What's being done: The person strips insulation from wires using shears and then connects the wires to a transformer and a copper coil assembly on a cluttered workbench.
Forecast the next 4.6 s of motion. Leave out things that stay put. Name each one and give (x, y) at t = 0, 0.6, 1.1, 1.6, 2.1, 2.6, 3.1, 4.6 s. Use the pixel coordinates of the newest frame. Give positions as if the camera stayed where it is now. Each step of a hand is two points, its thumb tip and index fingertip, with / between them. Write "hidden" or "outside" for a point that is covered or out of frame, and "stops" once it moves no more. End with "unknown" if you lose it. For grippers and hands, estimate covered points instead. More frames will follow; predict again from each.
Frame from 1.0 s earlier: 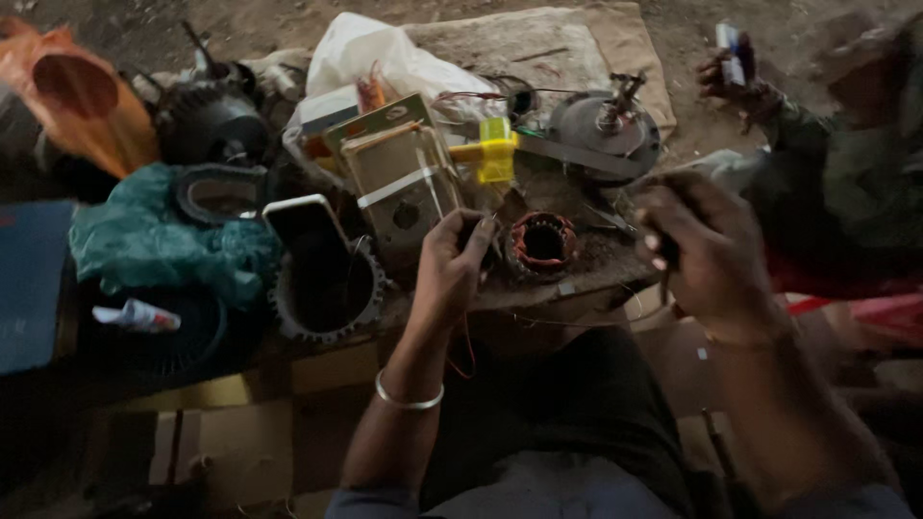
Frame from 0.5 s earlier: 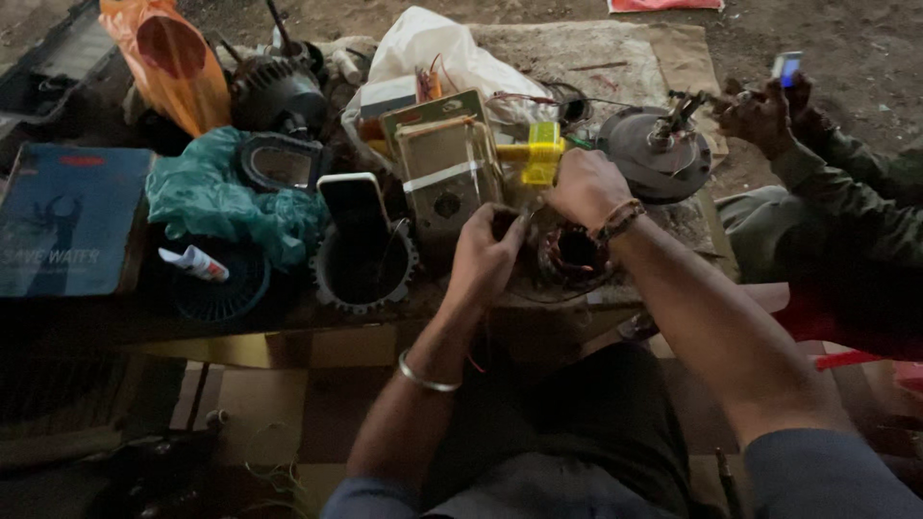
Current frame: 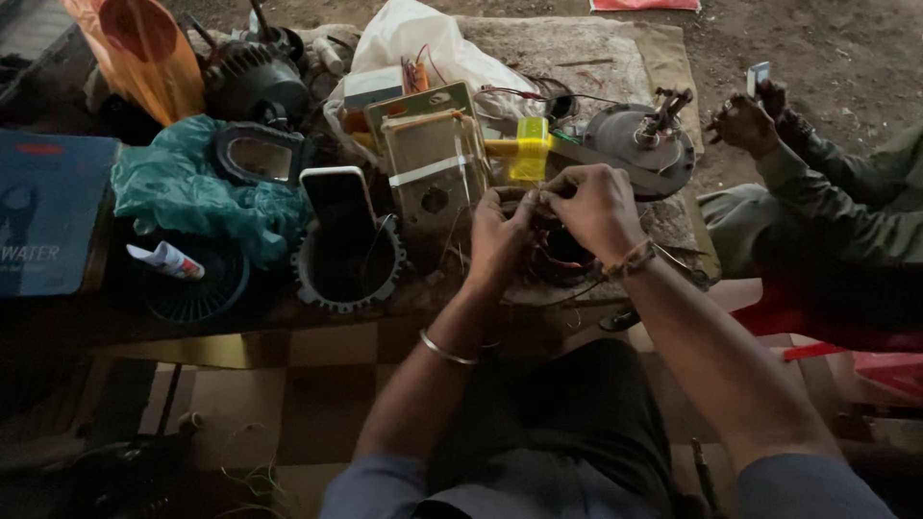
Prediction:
red test lead wire: (459, 257) (448, 250) (454, 234) (456, 242) stops
black test probe with lead: hidden hidden (634, 219) (619, 213) (613, 200) (609, 200) (609, 199) (614, 213)
left hand: (532, 193)/(529, 195) (520, 186)/(524, 188) (535, 184)/(536, 184) (529, 188)/(531, 188) (527, 191)/(529, 189) (524, 191)/(526, 190) (522, 192)/(525, 191) (518, 196)/(514, 183)
right hand: (544, 194)/(549, 187) (549, 196)/(554, 187) (624, 170)/(612, 156) (594, 178)/(599, 155) (582, 175)/(582, 156) (583, 175)/(573, 164) (581, 175)/(580, 172) (604, 188)/(621, 157)

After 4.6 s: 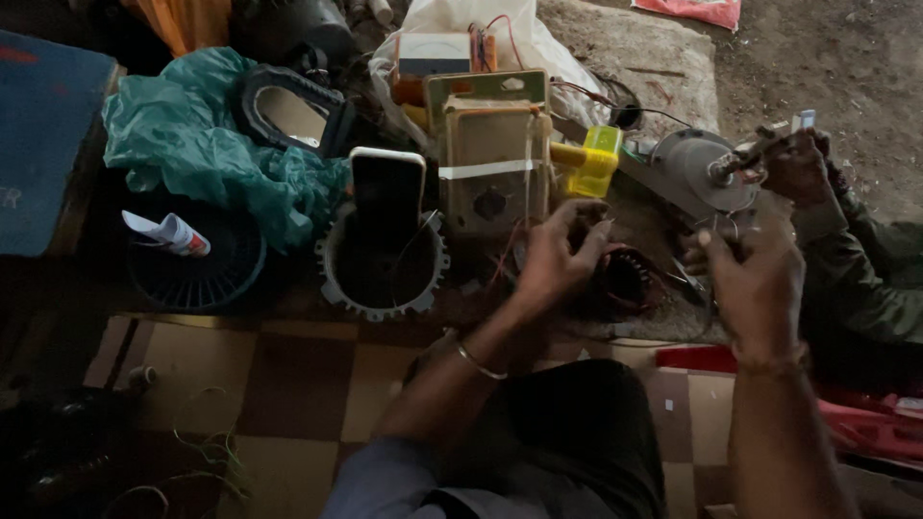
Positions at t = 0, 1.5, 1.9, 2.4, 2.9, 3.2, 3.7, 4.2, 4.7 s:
clear plastic blister package with green card: (490, 156) (490, 156) (490, 156) (494, 146) (506, 158) (526, 152) (510, 88) (500, 338) (542, 476)
red test lead wire: (506, 257) hidden hidden (557, 313) (557, 313) (557, 313) (557, 313) hidden hidden
left hand: (604, 227)/(600, 210) (621, 473)/(627, 470) (577, 328)/(552, 307) (554, 181)/(476, 162) (606, 189)/(541, 158) (620, 193)/(557, 146) (746, 279)/(583, 216) outside outside/(588, 457)
right hand: (706, 237)/(733, 205) (580, 432)/(563, 401) (590, 439)/(568, 418) (625, 463)/(593, 456) (605, 484)/(599, 451) (610, 487)/(606, 456) (609, 503)/(606, 469) outside outside/(745, 510)

